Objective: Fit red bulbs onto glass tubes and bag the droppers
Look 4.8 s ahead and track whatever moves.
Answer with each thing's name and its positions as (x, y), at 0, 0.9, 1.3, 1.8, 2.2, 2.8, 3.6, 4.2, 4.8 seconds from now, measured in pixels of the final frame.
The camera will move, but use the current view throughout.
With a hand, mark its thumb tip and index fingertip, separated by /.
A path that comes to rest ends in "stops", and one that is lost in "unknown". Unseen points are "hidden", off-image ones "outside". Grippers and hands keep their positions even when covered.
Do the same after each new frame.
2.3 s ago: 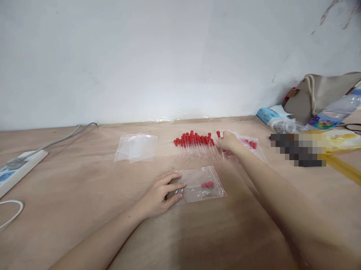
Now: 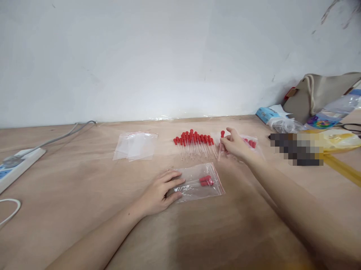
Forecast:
red-bulb glass dropper: (221, 143) (202, 175) (195, 177) (195, 175) (194, 174) stops
red-bulb glass dropper: hidden hidden hidden (213, 147) (214, 146) (228, 160) (215, 166) (208, 172) (195, 175)
right hand: (221, 141)/(224, 131) (212, 172)/(210, 170) (210, 172)/(209, 174) (213, 145)/(213, 138) (211, 147)/(212, 144) (228, 159)/(230, 143) (219, 166)/(220, 158) (217, 171)/(218, 168) (213, 170)/(209, 170)

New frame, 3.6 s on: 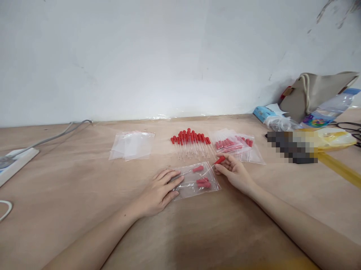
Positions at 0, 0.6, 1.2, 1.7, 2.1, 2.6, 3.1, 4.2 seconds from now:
red-bulb glass dropper: (212, 165) (205, 171) (192, 174) stops
red-bulb glass dropper: hidden hidden (211, 147) (211, 147) (217, 141) (224, 162) (216, 168) (194, 180)
left hand: (177, 192)/(186, 178) (177, 192)/(186, 177) (177, 192)/(185, 179) (176, 192)/(174, 190) (177, 192)/(178, 176) (177, 192)/(181, 173) stops
right hand: (216, 165)/(217, 157) (214, 170)/(215, 167) (210, 169)/(206, 169) (209, 147)/(209, 143) (214, 142)/(216, 132) (223, 160)/(229, 150) (222, 167)/(224, 163) (212, 166)/(210, 165)

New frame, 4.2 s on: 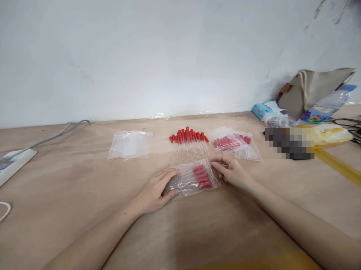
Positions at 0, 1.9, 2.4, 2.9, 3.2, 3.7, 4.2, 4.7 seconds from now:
clear zip bag: (194, 177) (222, 140) stops
clear zip bag: hidden (145, 152) (182, 174) (192, 180) stops
clear zip bag: (136, 145) (141, 153) stops
red-bulb glass dropper: hidden hidden (213, 149) (226, 157) (217, 159) (203, 170) (200, 174) (195, 174)
left hand: (178, 190)/(182, 173) (147, 165)/(146, 170) (162, 182)/(171, 176) (172, 193)/(179, 175) unknown

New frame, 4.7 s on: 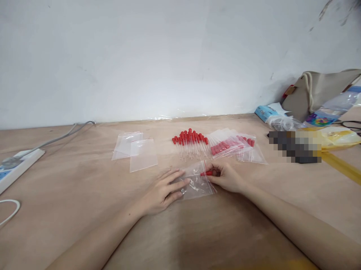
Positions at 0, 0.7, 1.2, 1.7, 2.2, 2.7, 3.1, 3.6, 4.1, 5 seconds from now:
red-bulb glass dropper: (198, 175) (191, 180) stops
red-bulb glass dropper: hidden (202, 144) (203, 143) (223, 153) (218, 159) (194, 175) (187, 177) stops
red-bulb glass dropper: hidden hidden hidden hidden hidden hidden hidden (194, 138) (226, 152) (214, 161)
left hand: (180, 192)/(189, 180) (177, 188)/(183, 179) (176, 186)/(177, 184) (178, 188)/(182, 173) (178, 187)/(181, 173) (178, 188)/(181, 173) (178, 188)/(182, 174) (177, 188)/(183, 176) (177, 188)/(184, 176) (178, 188)/(183, 174)
right hand: (204, 178)/(204, 176) (211, 161)/(210, 162) (200, 136)/(199, 136) (228, 134)/(230, 134) (223, 150)/(227, 149) (204, 173)/(204, 172) (207, 161)/(206, 162) (189, 128)/(191, 130) (229, 143)/(232, 144) (220, 156)/(223, 157)

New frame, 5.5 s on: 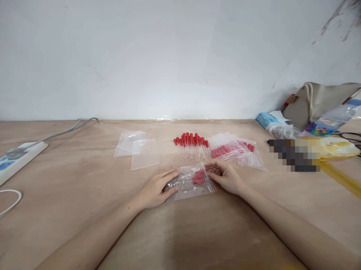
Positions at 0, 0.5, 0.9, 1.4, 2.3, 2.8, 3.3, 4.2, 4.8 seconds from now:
red-bulb glass dropper: (192, 175) (187, 173) (186, 173) (185, 171) stops
red-bulb glass dropper: hidden hidden (203, 147) (226, 161) (201, 177) (192, 181) (189, 182) stops
red-bulb glass dropper: hidden hidden hidden hidden hidden hidden hidden (206, 137) (221, 169)
left hand: (178, 188)/(183, 171) (177, 188)/(186, 184) (177, 189)/(187, 179) (177, 188)/(187, 181) (179, 194)/(186, 177) (179, 193)/(187, 181) (179, 194)/(187, 188) (179, 196)/(186, 185) (179, 195)/(186, 185)
right hand: (207, 174)/(205, 167) (206, 161)/(206, 159) (200, 137)/(202, 141) (233, 148)/(233, 148) (209, 178)/(206, 177) (204, 179)/(208, 180) (207, 172)/(210, 173) (203, 129)/(205, 128) (230, 158)/(234, 157)

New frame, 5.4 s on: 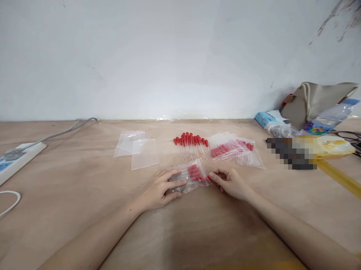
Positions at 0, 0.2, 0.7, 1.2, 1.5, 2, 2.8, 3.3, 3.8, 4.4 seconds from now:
clear zip bag: (188, 177) (187, 177) (188, 177) (188, 178) (189, 178) (189, 178) (189, 180) (189, 181) (188, 182) (195, 186)
red-bulb glass dropper: (186, 176) (186, 176) (186, 176) (186, 178) (186, 178) (187, 178) (188, 179) (188, 179) (187, 180) (191, 185)
red-bulb glass dropper: (185, 173) (185, 173) (185, 173) (185, 174) (186, 174) (186, 175) (187, 175) (187, 175) (187, 176) (191, 181)
red-bulb glass dropper: (184, 170) (184, 170) (184, 170) (184, 171) (185, 171) (185, 172) (185, 172) (186, 172) (185, 173) (189, 177)
red-bulb glass dropper: (188, 179) (188, 179) (188, 179) (188, 181) (188, 181) (189, 182) (190, 182) (190, 184) (189, 184) (193, 189)
red-bulb glass dropper: (201, 181) (201, 180) (196, 180) (194, 181) (193, 184) (194, 187) (194, 186) (193, 187) (191, 189) (195, 194)
left hand: (180, 194)/(187, 183) (180, 194)/(186, 183) (180, 193)/(186, 176) (181, 193)/(187, 177) (180, 193)/(186, 177) (180, 194)/(187, 180) (180, 196)/(186, 180) (180, 197)/(187, 181) (180, 197)/(188, 183) (181, 204)/(192, 191)
right hand: (210, 174)/(212, 179) (206, 177)/(206, 177) (210, 175)/(211, 178) (206, 178)/(208, 181) (208, 178)/(209, 181) (208, 176)/(210, 179) (209, 186)/(205, 173) (209, 185)/(210, 187) (206, 188)/(210, 190) (205, 178)/(207, 173)

